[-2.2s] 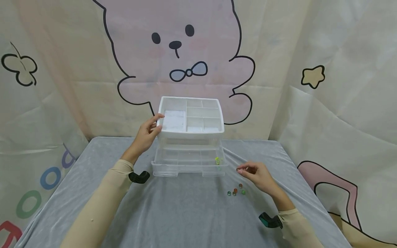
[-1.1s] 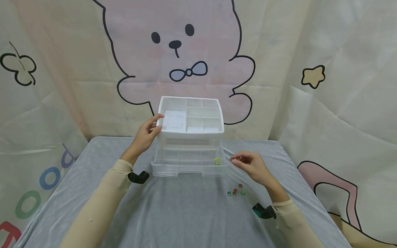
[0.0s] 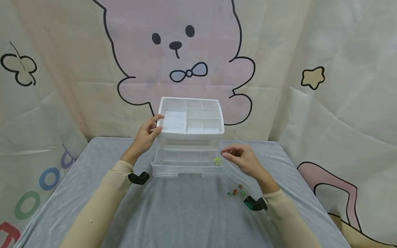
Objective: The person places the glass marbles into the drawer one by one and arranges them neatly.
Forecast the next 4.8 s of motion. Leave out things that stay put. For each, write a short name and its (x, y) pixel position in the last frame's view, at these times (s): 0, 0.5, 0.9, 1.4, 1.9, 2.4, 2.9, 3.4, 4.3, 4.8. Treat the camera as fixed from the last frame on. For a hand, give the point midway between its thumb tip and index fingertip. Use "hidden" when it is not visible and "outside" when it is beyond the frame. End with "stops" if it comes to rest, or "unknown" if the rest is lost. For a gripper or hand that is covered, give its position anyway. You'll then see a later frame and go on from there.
brown glass marble: (221, 152) (217, 150) (216, 149) (215, 150) (205, 169) stops
right hand: (226, 155) (222, 152) (221, 152) (219, 152) (221, 151) (223, 150) (229, 152) (235, 156) (239, 167) (242, 176)

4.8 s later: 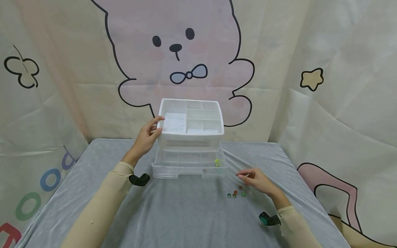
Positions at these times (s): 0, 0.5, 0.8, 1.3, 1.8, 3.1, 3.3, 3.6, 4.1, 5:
dark red glass marble: (240, 187) (240, 187) (240, 187) (240, 186) (240, 186) (241, 182) (240, 180) (239, 177) (236, 171) (230, 159)
right hand: (242, 177) (243, 186) (243, 188) (243, 190) (243, 189) (244, 182) (243, 181) (242, 179) (240, 173) (234, 160)

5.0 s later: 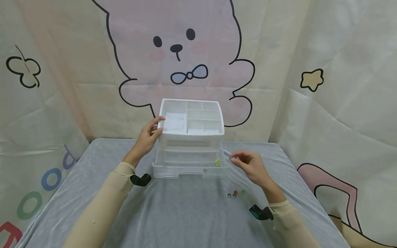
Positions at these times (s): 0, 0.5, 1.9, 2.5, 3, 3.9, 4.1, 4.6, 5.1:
dark red glass marble: (231, 158) (223, 154) hidden hidden hidden hidden hidden hidden hidden
right hand: (235, 160) (226, 156) (226, 156) (234, 158) (240, 165) (244, 177) (245, 179) (249, 184) (246, 192)

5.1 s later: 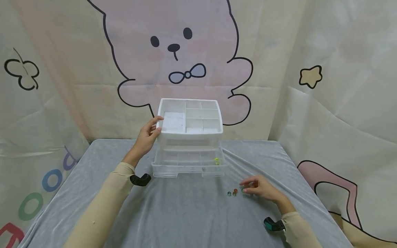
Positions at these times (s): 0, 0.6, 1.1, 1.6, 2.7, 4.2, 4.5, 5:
green glass marble: (243, 190) (243, 190) (243, 190) (243, 190) (241, 172) (228, 161) (226, 158) (224, 151)
right hand: (245, 190) (245, 192) (245, 192) (245, 192) (244, 176) (232, 165) (229, 161) (229, 155)

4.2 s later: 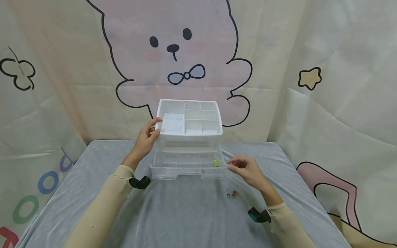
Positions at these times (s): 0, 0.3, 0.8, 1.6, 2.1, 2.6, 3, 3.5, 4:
green glass marble: (228, 164) (226, 160) (225, 154) (213, 157) (217, 158) stops
right hand: (231, 167) (229, 162) (229, 157) (217, 159) (223, 157) (229, 157) (233, 160) (235, 167) (234, 176)

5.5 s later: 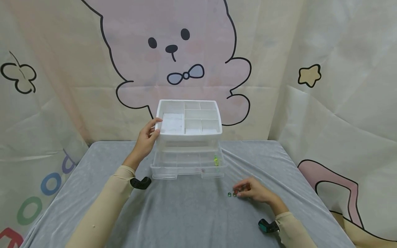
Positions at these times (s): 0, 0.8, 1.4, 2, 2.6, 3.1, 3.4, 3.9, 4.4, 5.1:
orange-red glass marble: (236, 191) (238, 186) (238, 174) (236, 169) (230, 159) (221, 157) (218, 156) (214, 168) stops
right hand: (239, 194) (240, 187) (240, 177) (238, 171) (234, 163) (224, 159) (221, 159) (217, 158) (224, 156) (231, 162)

